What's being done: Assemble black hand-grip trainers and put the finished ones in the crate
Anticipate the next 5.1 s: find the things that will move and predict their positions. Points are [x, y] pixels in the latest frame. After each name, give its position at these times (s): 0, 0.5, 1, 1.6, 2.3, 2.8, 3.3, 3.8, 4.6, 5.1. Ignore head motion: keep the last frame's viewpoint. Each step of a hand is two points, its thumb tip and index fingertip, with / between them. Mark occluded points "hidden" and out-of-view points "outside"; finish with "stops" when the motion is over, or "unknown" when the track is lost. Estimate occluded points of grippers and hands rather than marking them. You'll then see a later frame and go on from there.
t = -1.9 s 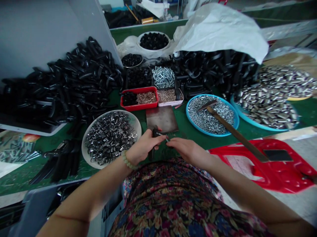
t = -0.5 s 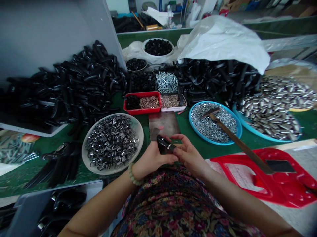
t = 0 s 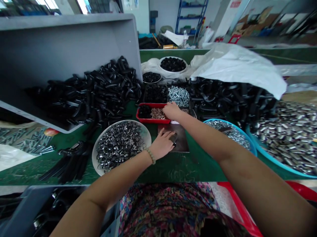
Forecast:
black hand-grip trainer (main handle): [173, 138] [172, 138] [173, 139] [173, 140] [174, 139] [170, 137] [169, 141] [170, 149] [170, 152] [170, 153]
wooden-handled hammer: [225, 130] [225, 130] [225, 130] [237, 154] [227, 146] [265, 162] stops
steel coil spring: hidden hidden hidden hidden hidden hidden [225, 129] [188, 145] [185, 146] [184, 146]
left hand: [174, 146]/[178, 137] [172, 146]/[173, 133] [173, 146]/[172, 134] [173, 145]/[171, 134] [174, 144]/[177, 135] [176, 125]/[171, 121] [177, 136]/[167, 126] [178, 148]/[168, 132] [172, 138]/[169, 137] [177, 151]/[168, 136]
right hand: [165, 112]/[166, 114] [174, 119]/[171, 120] [175, 132]/[176, 135] [223, 140]/[223, 136] [213, 138]/[213, 133] [233, 123]/[236, 121] [231, 120]/[228, 117] [192, 146]/[194, 142] [191, 145]/[191, 144] [190, 145]/[191, 144]

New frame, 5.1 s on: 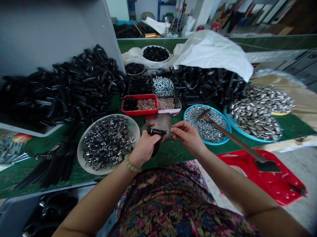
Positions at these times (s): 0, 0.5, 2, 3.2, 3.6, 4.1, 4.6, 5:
black hand-grip trainer (main handle): [156, 139] [157, 141] [152, 133] [157, 149] [152, 154] [152, 154] [157, 131] [156, 134]
black curved second handle: hidden hidden [190, 76] [174, 156] [167, 161] [164, 152] [156, 125] [156, 126]
steel coil spring: [168, 130] [168, 132] [148, 118] hidden hidden hidden [167, 129] [166, 130]
left hand: [162, 136]/[154, 124] [156, 125]/[157, 127] [150, 122]/[148, 127] [166, 143]/[158, 145] [162, 146]/[153, 151] [160, 140]/[155, 141] [162, 138]/[162, 140] [144, 102]/[145, 104]
right hand: [173, 129]/[174, 128] [173, 129]/[174, 129] [186, 82]/[184, 79] [169, 132]/[169, 143] [166, 136]/[165, 147] [164, 128]/[161, 139] unknown

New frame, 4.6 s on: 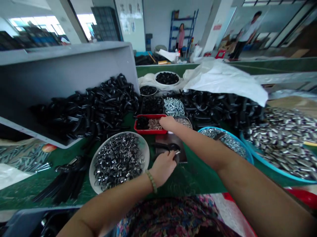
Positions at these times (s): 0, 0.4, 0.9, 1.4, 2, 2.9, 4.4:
black curved second handle: [165, 146] [165, 148] [165, 148] [165, 148] [170, 147] [172, 147] [174, 156]
steel coil spring: [176, 153] [176, 153] [176, 153] [176, 153] [176, 153] [177, 152] [172, 145]
left hand: [172, 163]/[171, 165] [155, 123]/[155, 124] [155, 124]/[156, 125] [153, 122]/[155, 119] [166, 147]/[170, 144] [169, 158]/[170, 152] [166, 152]/[164, 154]

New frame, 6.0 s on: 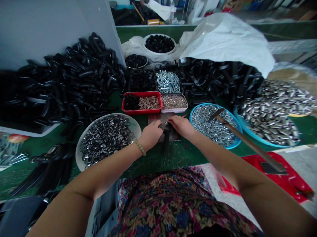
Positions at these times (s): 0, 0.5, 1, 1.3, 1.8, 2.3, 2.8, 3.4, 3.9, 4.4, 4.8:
wooden-handled hammer: [243, 138] [243, 138] [243, 138] [241, 140] [204, 138] [198, 135] [193, 146] [211, 143] [210, 147] stops
left hand: [162, 130]/[161, 131] [163, 137]/[165, 132] [162, 138]/[164, 132] [163, 138]/[164, 131] [163, 138]/[164, 131] [162, 138]/[164, 133] [161, 102]/[159, 101] [172, 98]/[171, 99] [170, 120]/[172, 120] [168, 130]/[165, 129] [167, 135]/[166, 133]
right hand: [169, 122]/[167, 122] [169, 120]/[168, 121] [169, 125]/[167, 124] [207, 119]/[206, 111] [192, 130]/[188, 119] [185, 128]/[180, 117] [181, 138]/[175, 127] [201, 130]/[200, 120] [198, 133]/[197, 125] [199, 134]/[196, 127] [197, 137]/[194, 129]

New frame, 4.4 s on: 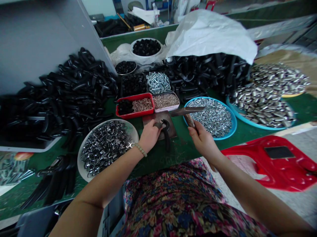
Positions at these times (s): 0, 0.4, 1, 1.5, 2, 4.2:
black curved second handle: [167, 136] [167, 137] [167, 136] [169, 136] [172, 131] hidden
wooden-handled hammer: [200, 139] [198, 139] [185, 143] [231, 130] stops
left hand: [162, 128]/[160, 128] [162, 133]/[161, 131] [154, 148]/[156, 138] [120, 108]/[120, 105] [132, 112]/[135, 111] unknown
right hand: [189, 128]/[187, 122] [188, 131]/[185, 124] [174, 137]/[168, 126] [205, 121]/[206, 115] [169, 133]/[173, 132] [154, 89]/[155, 89]

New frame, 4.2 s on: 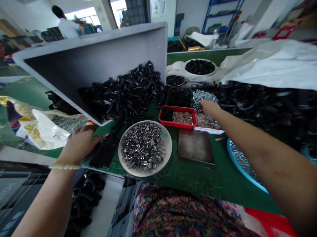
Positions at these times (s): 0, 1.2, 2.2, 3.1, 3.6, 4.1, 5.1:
black round adjustment knob: hidden [205, 139] [194, 164] [225, 175] [237, 179] outside [257, 181]
silver screw: hidden [216, 149] hidden [215, 166] [230, 167] outside [244, 170]
small metal ring clip: hidden hidden hidden [206, 154] [224, 162] outside [236, 164]
right hand: [201, 106]/[203, 106] [216, 153]/[214, 147] [197, 168]/[194, 161] [231, 179]/[221, 169] [241, 188]/[231, 177] outside [257, 183]/[248, 173]

